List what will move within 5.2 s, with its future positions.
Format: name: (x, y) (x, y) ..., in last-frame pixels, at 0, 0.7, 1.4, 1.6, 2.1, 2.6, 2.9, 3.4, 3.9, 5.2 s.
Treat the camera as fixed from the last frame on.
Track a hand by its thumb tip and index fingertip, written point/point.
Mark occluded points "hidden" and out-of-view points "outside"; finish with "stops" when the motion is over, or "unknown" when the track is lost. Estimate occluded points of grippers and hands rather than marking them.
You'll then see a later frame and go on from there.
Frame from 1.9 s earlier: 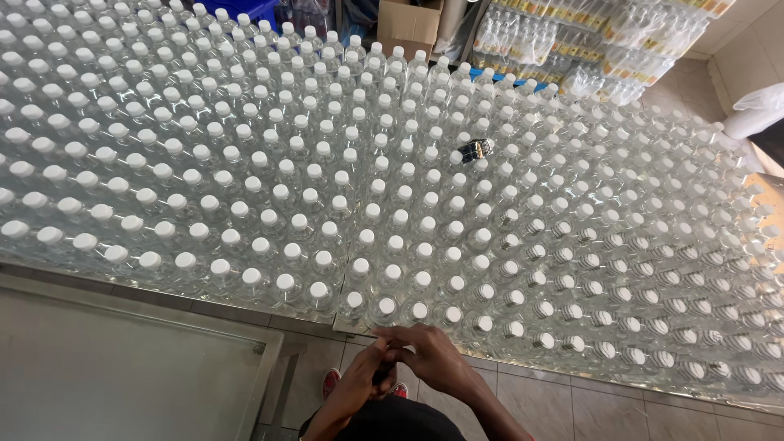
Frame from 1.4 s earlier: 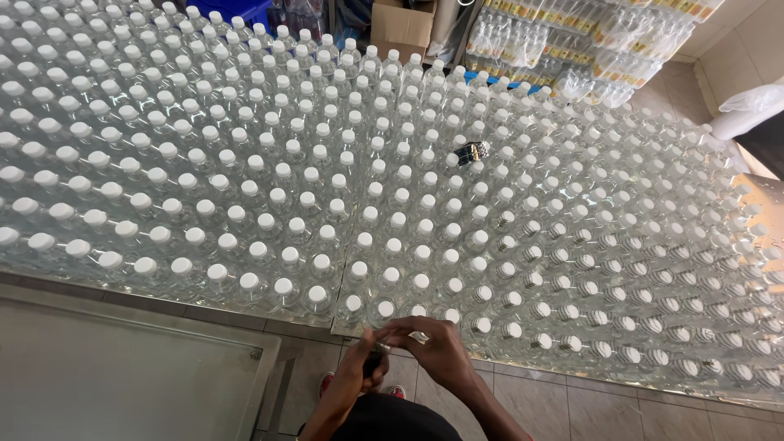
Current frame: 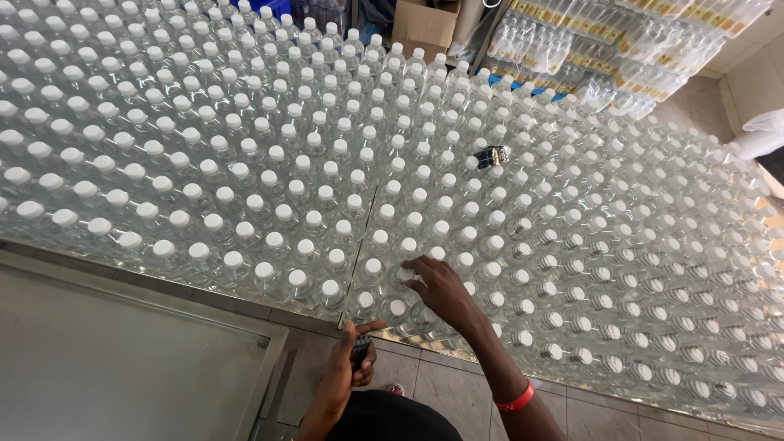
stack of black-printed cap seals: (360, 352) (378, 368) (377, 370) (371, 360) (365, 357) (368, 353) (369, 352) (369, 353) (374, 370) (339, 345)
clear plastic cap seal: hidden hidden (386, 353) (413, 319) (436, 277) (436, 281) stops
left hand: (348, 323)/(386, 323) (368, 333)/(392, 311) (373, 333)/(409, 334) (361, 329)/(398, 329) (354, 329)/(391, 327) (357, 325)/(395, 328) (357, 324)/(395, 328) (358, 325)/(395, 328) (362, 332)/(390, 371) (322, 320)/(361, 311)
right hand: (406, 281)/(402, 268) (377, 357)/(377, 342) (392, 354)/(378, 339) (412, 320)/(407, 304) (435, 277)/(432, 265) (450, 285)/(435, 272) (431, 294)/(431, 276) (428, 297)/(430, 274) (378, 355)/(369, 341) (369, 256)/(369, 248)

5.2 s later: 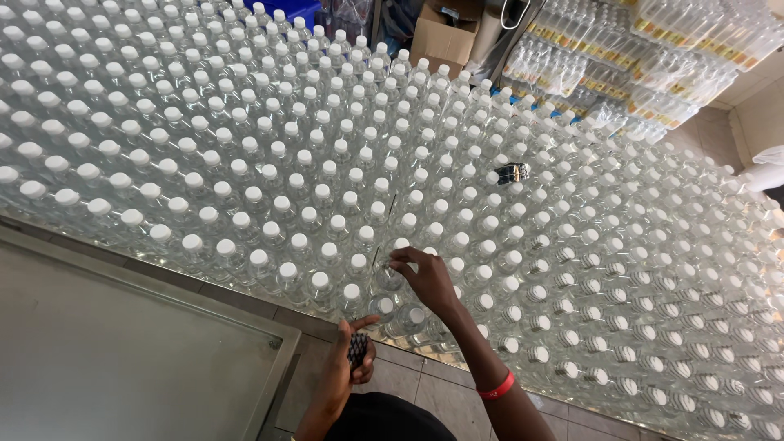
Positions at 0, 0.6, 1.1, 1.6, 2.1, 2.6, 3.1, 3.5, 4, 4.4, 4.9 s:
stack of black-printed cap seals: (358, 349) (355, 342) (346, 337) (345, 340) (390, 356) (449, 354) (453, 345) (446, 336) (431, 327) (418, 325) (408, 324)
clear plastic cap seal: hidden hidden hidden hidden hidden (459, 342) (524, 278) (527, 280) (517, 281) (522, 284) (514, 286)
left hand: (344, 323)/(380, 317) (343, 313)/(379, 313) (335, 308)/(372, 312) (329, 304)/(376, 312) (391, 323)/(418, 348) (451, 317)/(476, 330) (446, 314)/(473, 319) (439, 305)/(467, 314) (424, 297)/(454, 307) (412, 295)/(444, 307) (402, 293)/(435, 308)
right hand: (391, 263)/(391, 255) (400, 279)/(387, 264) (393, 281)/(390, 260) (391, 284)/(389, 271) (398, 344)/(390, 327) (468, 342)/(457, 328) (525, 275)/(521, 268) (528, 279)/(525, 271) (526, 278)/(520, 273) (520, 285)/(517, 281) (511, 294)/(511, 280)

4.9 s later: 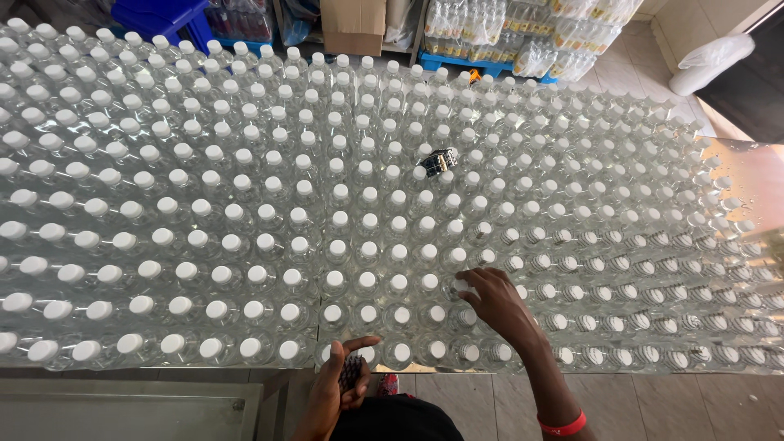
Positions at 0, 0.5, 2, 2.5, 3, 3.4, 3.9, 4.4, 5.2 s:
stack of black-printed cap seals: (352, 371) (356, 364) (370, 370) (349, 372) (349, 371) (345, 373) (343, 375) (341, 376) (362, 400)
clear plastic cap seal: hidden hidden (387, 353) (431, 272) (429, 279) (428, 282) (431, 281) (429, 284) (426, 285)
left hand: (336, 341)/(380, 340) (339, 330)/(385, 322) (356, 339)/(395, 328) (332, 343)/(374, 328) (331, 342)/(377, 334) (329, 342)/(373, 336) (326, 345)/(371, 341) (321, 346)/(369, 338) (361, 359)/(396, 346)
right hand: (459, 296)/(457, 280) (444, 304)/(440, 288) (397, 347)/(389, 335) (431, 267)/(429, 258) (439, 274)/(435, 266) (437, 287)/(427, 271) (432, 292)/(427, 272) (432, 297)/(426, 263) (371, 375)/(360, 361)

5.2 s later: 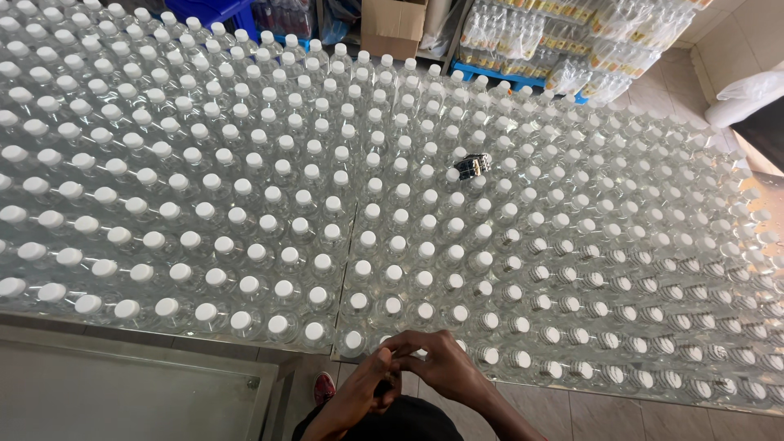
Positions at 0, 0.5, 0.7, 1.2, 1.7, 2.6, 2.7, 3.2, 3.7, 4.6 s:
stack of black-printed cap seals: (383, 386) (377, 366) (363, 362) (358, 360) (363, 360) (362, 361) (366, 361) (374, 376) (352, 363) (346, 362)
clear plastic cap seal: (394, 359) (411, 320) (422, 274) (427, 272) (429, 278) stops
clear plastic cap seal: hidden hidden hidden hidden hidden hidden hidden (379, 356) (389, 282) (397, 276)
left hand: (387, 346)/(419, 339) (367, 336)/(401, 326) (354, 332)/(389, 324) (347, 332)/(381, 325) (353, 332)/(388, 328) (345, 332)/(382, 318) (345, 333)/(383, 315) (368, 342)/(401, 327) (338, 333)/(376, 323) (330, 333)/(370, 325)
right hand: (393, 364)/(384, 349) (415, 319)/(414, 312) (423, 278)/(423, 273) (430, 269)/(427, 256) (431, 298)/(424, 271) (408, 311)/(406, 285) (383, 357)/(376, 326) (379, 357)/(372, 347) (393, 283)/(395, 275) (394, 293)/(391, 267)

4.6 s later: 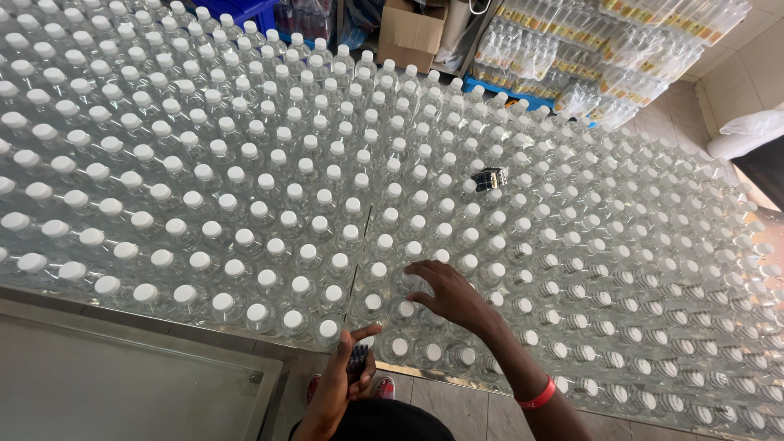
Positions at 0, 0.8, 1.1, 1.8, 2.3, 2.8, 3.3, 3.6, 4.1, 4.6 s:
stack of black-printed cap seals: (358, 361) (355, 364) (366, 373) (362, 371) (341, 360) (338, 357) (338, 357) (333, 360) (349, 355) (382, 375)
clear plastic cap seal: hidden hidden hidden (367, 351) (377, 260) (380, 266) stops
left hand: (344, 331)/(382, 327) (341, 333)/(379, 326) (349, 335)/(395, 366) (349, 335)/(389, 350) (324, 331)/(363, 322) (320, 330)/(361, 319) (320, 329)/(362, 321) (315, 334)/(356, 326) (324, 330)/(368, 368) (380, 340)/(413, 335)
right hand: (407, 297)/(404, 271) (408, 290)/(402, 261) (369, 363)/(358, 344) (375, 348)/(363, 340) (375, 259)/(375, 254) (386, 271)/(383, 262) (380, 279)/(377, 262) (379, 281)/(378, 261) (361, 356)/(344, 332) (390, 361)/(385, 346)

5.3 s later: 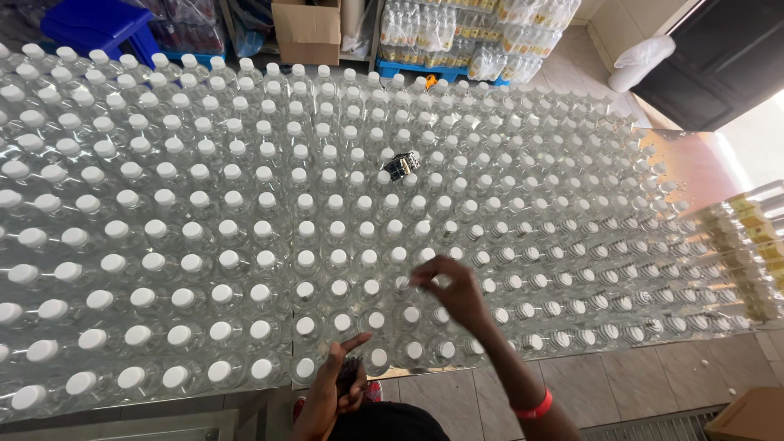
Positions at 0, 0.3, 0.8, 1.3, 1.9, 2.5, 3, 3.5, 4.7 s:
stack of black-printed cap seals: (347, 374) (340, 375) (342, 374) (336, 378) (320, 383) (333, 397) (334, 388) (321, 387) (322, 385)
clear plastic cap seal: (410, 282) (430, 249) (430, 249) (429, 254) (426, 256) (420, 259) (420, 259) hidden hidden
clear plastic cap seal: hidden hidden hidden hidden hidden hidden (346, 365) (391, 244) (398, 253)
left hand: (335, 343)/(372, 333) (324, 347)/(363, 335) (323, 347)/(363, 337) (317, 352)/(358, 341) (299, 356)/(344, 346) (319, 360)/(359, 342) (318, 359)/(362, 340) (299, 359)/(345, 340) (300, 358)/(345, 342)
right hand: (414, 283)/(414, 275) (431, 241)/(432, 236) (432, 257)/(426, 242) (431, 263)/(428, 251) (430, 266)/(425, 245) (334, 382)/(326, 365) (354, 359)/(352, 352) (395, 240)/(394, 234) (397, 263)/(394, 238)

